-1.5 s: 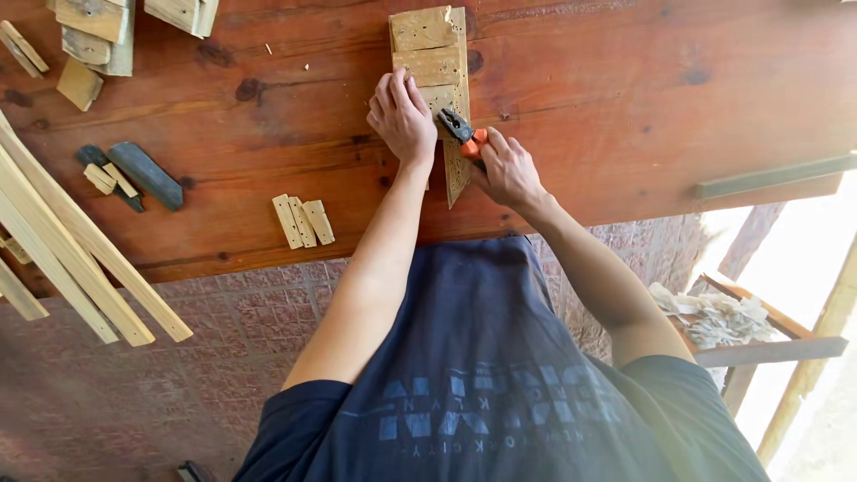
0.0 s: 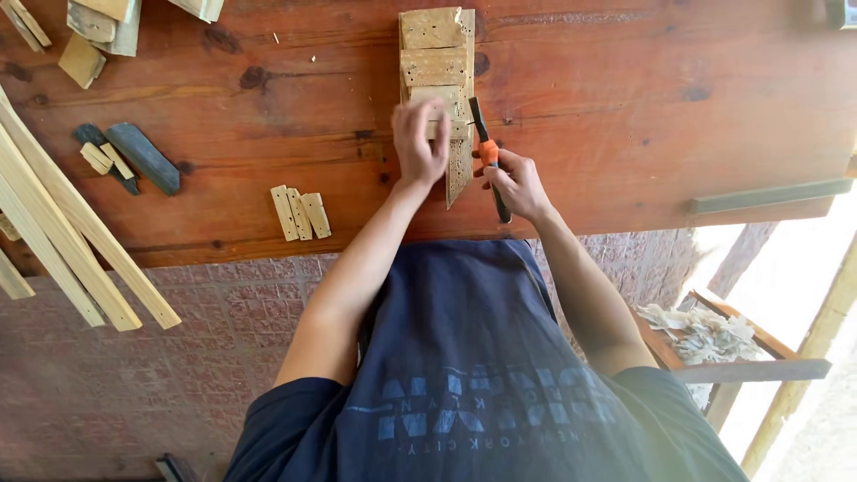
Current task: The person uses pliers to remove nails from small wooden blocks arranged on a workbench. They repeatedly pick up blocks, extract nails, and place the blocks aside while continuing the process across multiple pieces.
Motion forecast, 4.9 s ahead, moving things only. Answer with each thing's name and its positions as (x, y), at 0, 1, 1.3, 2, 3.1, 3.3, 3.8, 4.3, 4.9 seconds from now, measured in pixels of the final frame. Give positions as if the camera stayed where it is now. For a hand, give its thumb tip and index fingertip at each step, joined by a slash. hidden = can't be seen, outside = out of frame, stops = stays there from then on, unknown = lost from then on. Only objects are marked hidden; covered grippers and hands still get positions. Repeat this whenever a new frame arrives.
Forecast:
orange-handled pliers: (489, 153) (516, 137) (522, 119) (509, 123) (515, 90) (524, 116) (522, 131) (448, 162) (429, 157)
small metal nail: (470, 123) (472, 101) (463, 84) (450, 39) hidden hidden hidden hidden hidden
left hand: (446, 112)/(447, 100) (466, 109)/(467, 107) (458, 88)/(459, 89) (451, 32)/(453, 31) (419, 73)/(401, 42) (433, 115)/(421, 90) (448, 168)/(440, 152) (404, 142)/(396, 129) (403, 138)/(399, 136)
right hand: (484, 166)/(481, 170) (503, 159)/(511, 157) (510, 140)/(523, 132) (458, 34)/(457, 29) (497, 97)/(504, 88) (501, 146)/(520, 132) (515, 151)/(528, 149) (461, 175)/(468, 170) (441, 178)/(454, 169)

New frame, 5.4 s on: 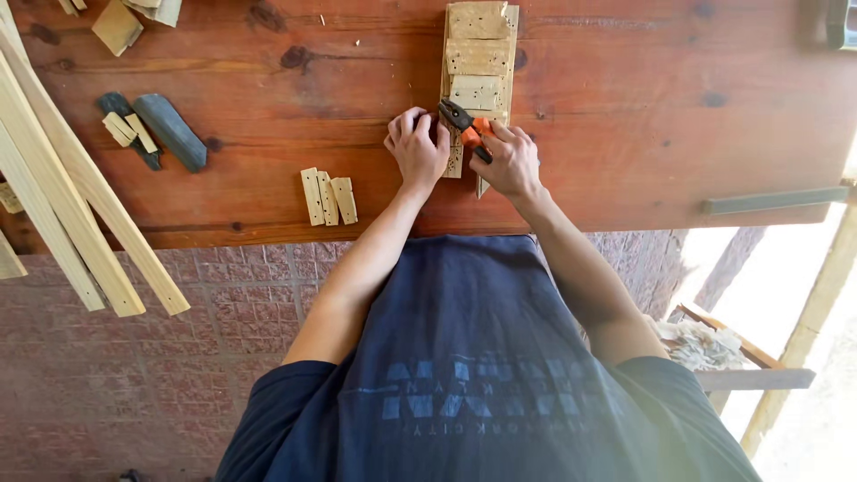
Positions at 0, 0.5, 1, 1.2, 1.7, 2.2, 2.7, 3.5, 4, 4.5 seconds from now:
orange-handled pliers: (474, 133) (471, 134) (474, 130) (475, 130) (472, 134) (480, 125) (510, 124) (515, 107) (494, 109) (566, 117)
small metal nail: hidden hidden hidden hidden hidden hidden (490, 87) outside hidden hidden
left hand: (441, 125)/(434, 122) (440, 123)/(434, 121) (441, 123)/(436, 123) (439, 121)/(436, 122) (442, 123)/(438, 123) (439, 118)/(436, 113) (487, 86)/(489, 84) outside outside (533, 144)/(531, 144)
right hand: (474, 156)/(485, 149) (470, 160)/(483, 150) (471, 156)/(486, 150) (473, 159)/(487, 147) (469, 156)/(484, 152) (478, 144)/(487, 148) (507, 143)/(506, 141) (507, 118)/(506, 127) (491, 124)/(491, 127) (553, 127)/(563, 139)

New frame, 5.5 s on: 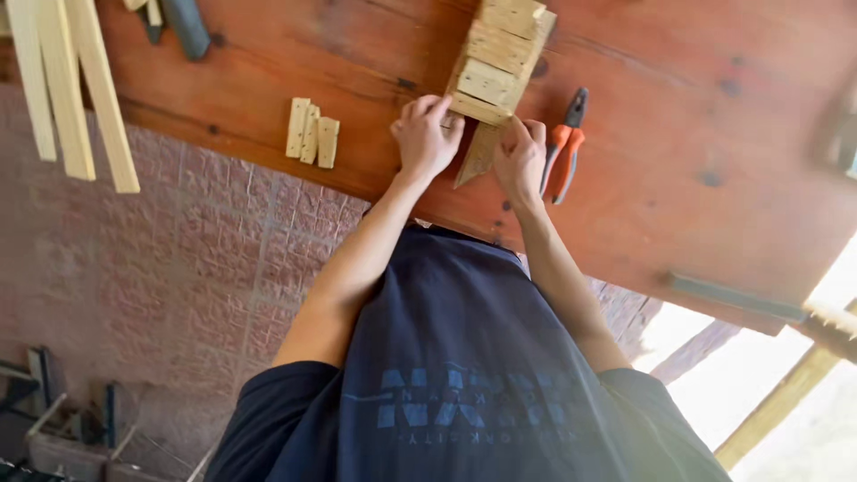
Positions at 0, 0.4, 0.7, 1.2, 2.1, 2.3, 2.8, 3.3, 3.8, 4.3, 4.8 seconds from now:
orange-handled pliers: (566, 138) (566, 138) (566, 138) (566, 138) (566, 138) (566, 138) (566, 138) (572, 137) (539, 143) (523, 119) (522, 115)
narrow wooden slat: (478, 110) (414, 134) (337, 145) (292, 130) (302, 130) stops
left hand: (459, 124)/(451, 102) (386, 140)/(382, 139) (320, 164)/(321, 163) (280, 159)/(284, 163) (349, 150)/(350, 149) (407, 139)/(407, 138) (518, 181)/(526, 143) (525, 181)/(530, 144) (488, 88)/(486, 58) (505, 52)/(502, 24) (505, 42)/(501, 19)
right hand: (497, 142)/(509, 116) (440, 129)/(446, 116) (352, 128)/(348, 115) (297, 102)/(294, 98) (377, 153)/(377, 150) (441, 156)/(442, 151) (545, 168)/(571, 165) (553, 149)/(567, 160) (520, 169)/(528, 185) (503, 144)/(516, 138) (506, 141)/(518, 116)

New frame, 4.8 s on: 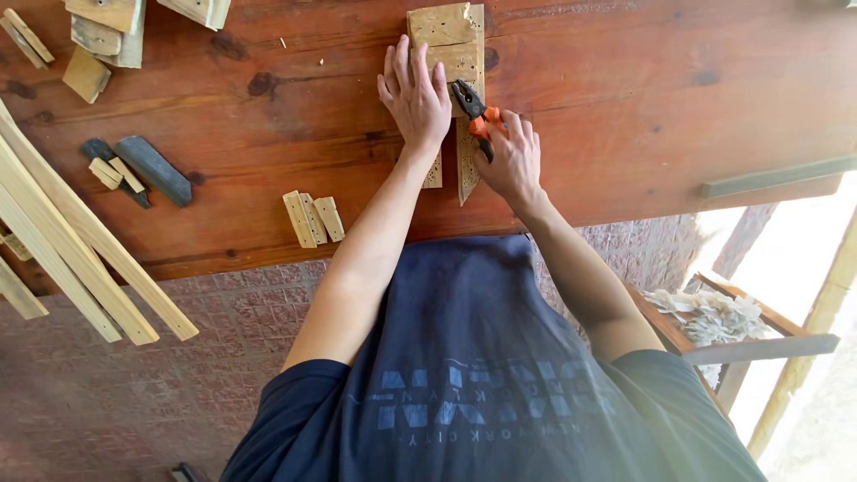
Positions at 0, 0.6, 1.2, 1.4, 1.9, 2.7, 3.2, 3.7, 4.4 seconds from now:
orange-handled pliers: (485, 122) (486, 119) (487, 121) (487, 124) (490, 125) (501, 107) (505, 96) (478, 126) (448, 128)
small metal nail: hidden hidden hidden hidden (475, 89) outside hidden hidden hidden
left hand: (439, 63)/(425, 43) (439, 62)/(434, 41) (437, 63)/(434, 42) (440, 63)/(432, 42) (478, 99)/(477, 90) outside outside (408, 120)/(406, 106) (423, 125)/(408, 99)
right hand: (481, 150)/(482, 123) (484, 143)/(495, 136) (486, 141)/(498, 144) (486, 145)/(501, 152) (487, 144)/(480, 147) (498, 132)/(481, 122) (500, 119)/(484, 111) (476, 155)/(486, 153) (449, 160)/(460, 152)

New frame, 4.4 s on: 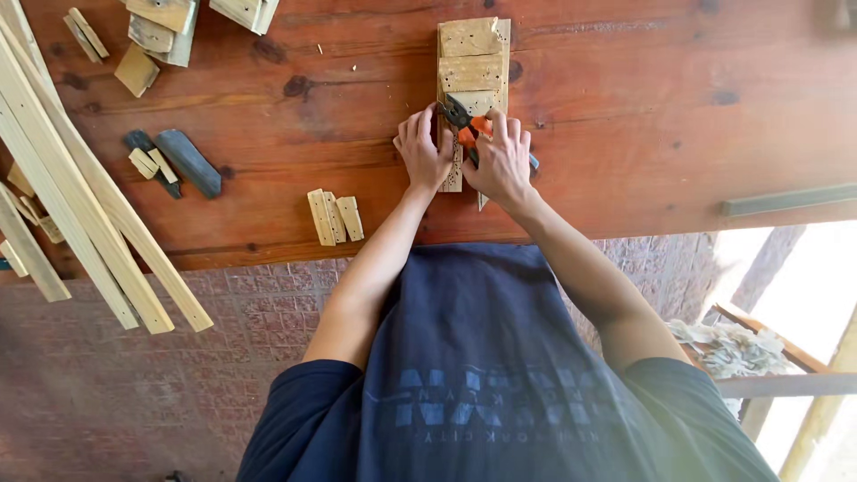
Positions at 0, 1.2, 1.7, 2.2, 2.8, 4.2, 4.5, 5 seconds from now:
orange-handled pliers: (473, 131) (488, 147) (498, 134) (500, 123) (521, 110) (559, 112) stops
wide pale wooden block: (471, 104) (471, 104) (471, 104) (471, 104) (471, 104) (471, 104) (474, 108) (468, 122)
small metal nail: hidden (468, 123) (469, 89) outside hidden hidden hidden hidden
left hand: (448, 129)/(435, 104) (471, 130)/(469, 123) (462, 90)/(465, 91) outside outside (458, 131)/(447, 111) (462, 130)/(445, 111) (472, 144)/(446, 125)
right hand: (472, 163)/(483, 155) (489, 169)/(487, 168) (499, 152)/(494, 147) (505, 139)/(498, 141) (524, 119)/(514, 118) (546, 126)/(563, 123) (501, 128)/(500, 111) (484, 133)/(488, 115)

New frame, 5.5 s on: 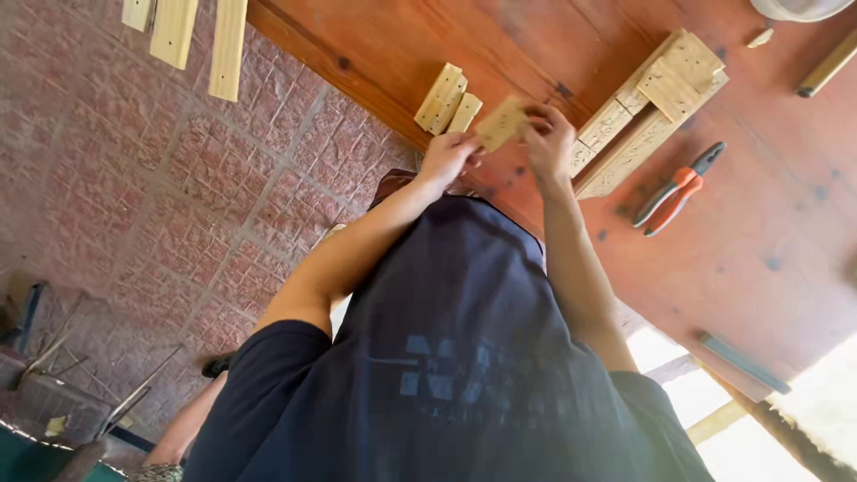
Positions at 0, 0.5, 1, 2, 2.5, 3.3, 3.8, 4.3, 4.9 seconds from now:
orange-handled pliers: (687, 179) (687, 179) (687, 179) (687, 179) (693, 181) (690, 137) (667, 132) (669, 130) (695, 130)
wide pale wooden block: (501, 125) (451, 109) (462, 115) stops
left hand: (483, 138)/(483, 145) (437, 128)/(439, 138) (490, 123)/(487, 136) (658, 193)/(671, 172) (658, 190)/(662, 170) (676, 82)/(698, 48) stops
right hand: (522, 127)/(527, 107) (472, 104)/(473, 90) (511, 129)/(516, 121) (668, 193)/(690, 198) (681, 193)/(677, 204) (670, 153)/(685, 158) (642, 147)/(674, 144) (644, 148)/(677, 143) (693, 148)/(683, 150)

